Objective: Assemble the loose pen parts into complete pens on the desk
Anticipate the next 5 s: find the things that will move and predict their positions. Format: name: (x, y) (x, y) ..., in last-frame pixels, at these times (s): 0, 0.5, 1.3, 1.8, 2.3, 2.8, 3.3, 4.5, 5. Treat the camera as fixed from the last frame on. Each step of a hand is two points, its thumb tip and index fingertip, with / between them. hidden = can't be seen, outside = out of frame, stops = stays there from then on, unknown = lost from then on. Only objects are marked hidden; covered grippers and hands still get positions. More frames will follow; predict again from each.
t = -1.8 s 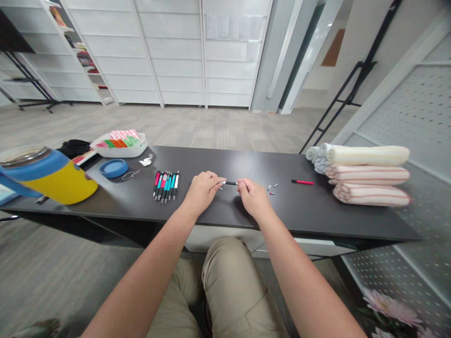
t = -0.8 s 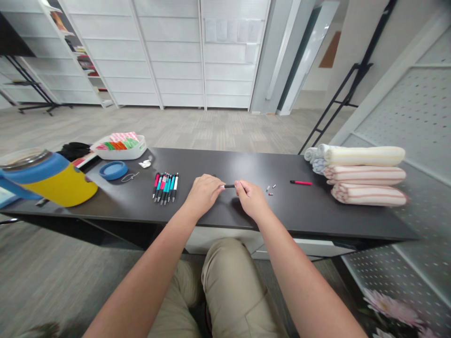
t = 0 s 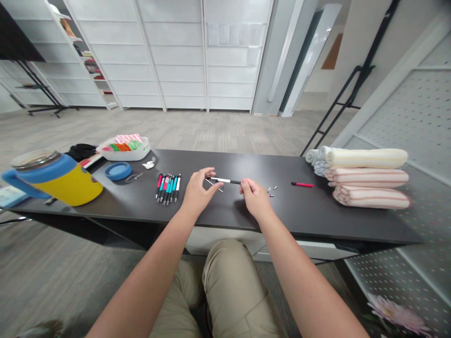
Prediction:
white pen with black grip: (225, 180) (204, 177) (184, 185) (200, 179) (199, 190) stops
red pen barrel with clip: (159, 182) (159, 182) (159, 182) (159, 182) (157, 181) (156, 180) (154, 178) (205, 171) (243, 192)
left hand: (221, 184)/(215, 172) (191, 163)/(204, 177) (168, 165)/(182, 179) (204, 179)/(201, 180) (163, 176)/(155, 178) (160, 180)/(154, 184) (156, 178)/(152, 181) (204, 178)/(213, 177) (235, 193)/(242, 192)
right hand: (242, 180)/(242, 194) (235, 184)/(231, 185) (232, 188)/(230, 191) (232, 189)/(230, 193) (231, 191)/(229, 196) (231, 191)/(229, 196) (233, 189)/(231, 194) (271, 198)/(271, 199) (272, 200)/(274, 202)

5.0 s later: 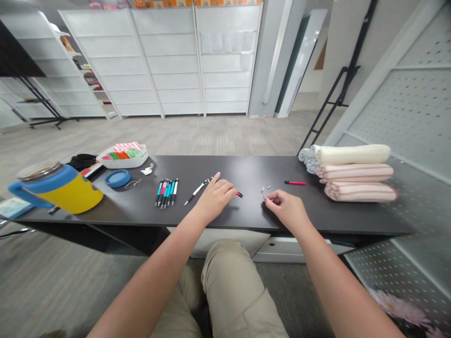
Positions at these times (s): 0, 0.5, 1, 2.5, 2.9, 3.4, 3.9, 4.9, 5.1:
red pen barrel with clip: (236, 192) (233, 190) (230, 187) (231, 189) (231, 189) (231, 189) (233, 192) (219, 181) (219, 182)
small metal pen tip: (264, 198) (245, 192) (241, 190) (240, 192) (240, 191) (239, 191) (237, 190) (234, 188) (233, 188)
left hand: (229, 194)/(236, 193) (228, 193)/(234, 191) (226, 190)/(231, 188) (228, 192)/(233, 190) (227, 192)/(233, 190) (227, 192)/(233, 189) (229, 195)/(237, 193) (210, 171)/(211, 170) (209, 171)/(209, 172)
right hand: (265, 199)/(268, 201) (248, 189)/(248, 189) (241, 192)/(243, 192) (240, 194)/(240, 195) (241, 194)/(240, 194) (240, 195)/(240, 193) (237, 198)/(237, 196) (233, 189)/(232, 188) (232, 190)/(232, 190)

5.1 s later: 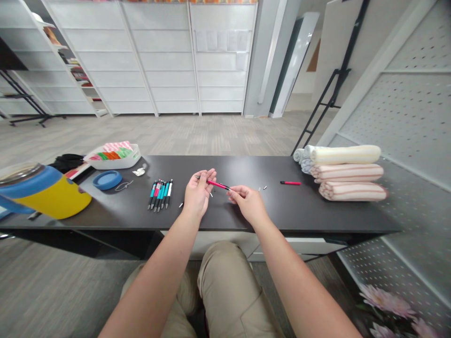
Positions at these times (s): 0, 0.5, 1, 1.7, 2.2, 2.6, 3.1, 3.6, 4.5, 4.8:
red pen barrel with clip: (215, 183) (213, 183) (215, 185) (215, 186) (215, 185) (213, 188) (212, 186) (205, 184) (203, 186) (212, 187)
small metal pen tip: (230, 190) (230, 190) (231, 190) (230, 192) (231, 192) (226, 198) (226, 196) hidden hidden hidden
left hand: (205, 172)/(205, 173) (203, 173)/(203, 175) (205, 174)/(205, 176) (205, 174)/(205, 176) (206, 173)/(206, 176) (207, 173)/(209, 172) (203, 172)/(206, 173) (195, 172)/(198, 173) (190, 173)/(194, 176) (200, 171)/(204, 175)
right hand: (229, 191)/(228, 191) (230, 192)/(231, 193) (230, 192)/(231, 193) (229, 194)/(229, 193) (230, 193)/(231, 193) (226, 199)/(225, 198) (226, 199)/(224, 196) (227, 197)/(227, 199) (226, 194)/(233, 195) (220, 196)/(223, 195)

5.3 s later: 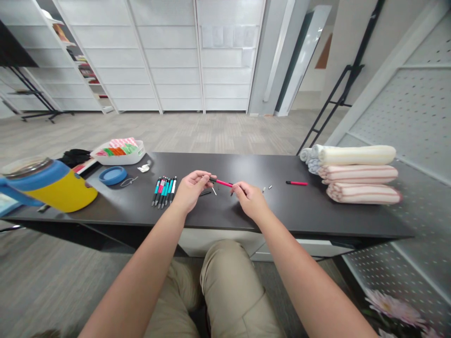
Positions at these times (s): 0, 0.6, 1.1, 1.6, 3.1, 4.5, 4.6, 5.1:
red pen barrel with clip: (224, 183) (230, 187) (225, 188) (234, 201) (239, 205) (246, 200) (247, 199) (251, 196)
pen grip with white ink refill: hidden hidden hidden hidden (228, 204) (229, 196) (229, 196) (229, 192)
left hand: (211, 177)/(211, 176) (216, 187)/(215, 197) (211, 181)/(212, 194) (226, 201)/(227, 202) (230, 207)/(228, 204) (225, 198)/(224, 198) (224, 197)/(223, 198) (223, 194)/(223, 196)
right hand: (234, 186)/(231, 193) (241, 183)/(239, 196) (236, 185)/(233, 189) (237, 200)/(235, 204) (236, 207)/(235, 206) (241, 201)/(240, 201) (243, 200)/(242, 200) (245, 197)/(243, 199)

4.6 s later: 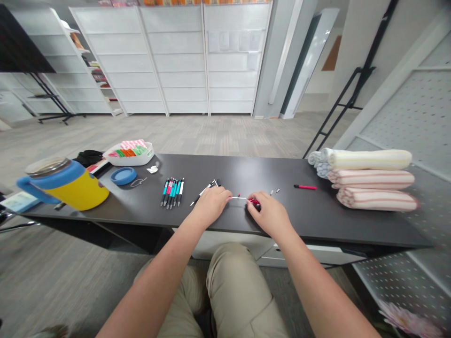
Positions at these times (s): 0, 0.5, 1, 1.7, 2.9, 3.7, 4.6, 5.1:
red pen barrel with clip: (254, 202) (259, 198) (266, 190) (262, 200) (293, 199) (270, 199) (261, 196) (261, 192)
small pen spring: hidden hidden hidden hidden (262, 203) (260, 204) (244, 200) (244, 195)
right hand: (250, 203)/(249, 203) (253, 200)/(250, 202) (265, 193)/(260, 185) (260, 197)/(260, 199) (287, 196)/(287, 197) (263, 204)/(265, 206) (245, 200)/(256, 202) (263, 191)/(256, 189)

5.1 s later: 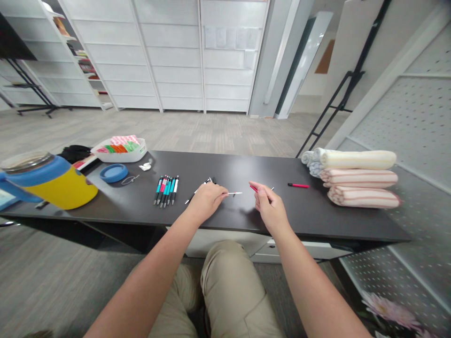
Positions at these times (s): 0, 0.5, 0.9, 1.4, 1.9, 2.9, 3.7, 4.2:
red pen barrel with clip: (256, 190) (252, 195) (245, 199) (242, 199) (239, 200) (233, 202) (237, 204) (236, 203)
left hand: (227, 195)/(228, 196) (226, 194)/(227, 195) (229, 198)/(229, 198) (230, 201)/(231, 197) (231, 205)/(230, 200) stops
right hand: (259, 189)/(251, 187) (249, 196)/(247, 195) (242, 202)/(238, 199) (239, 202)/(238, 199) (237, 202)/(236, 203) (234, 203)/(234, 205) stops

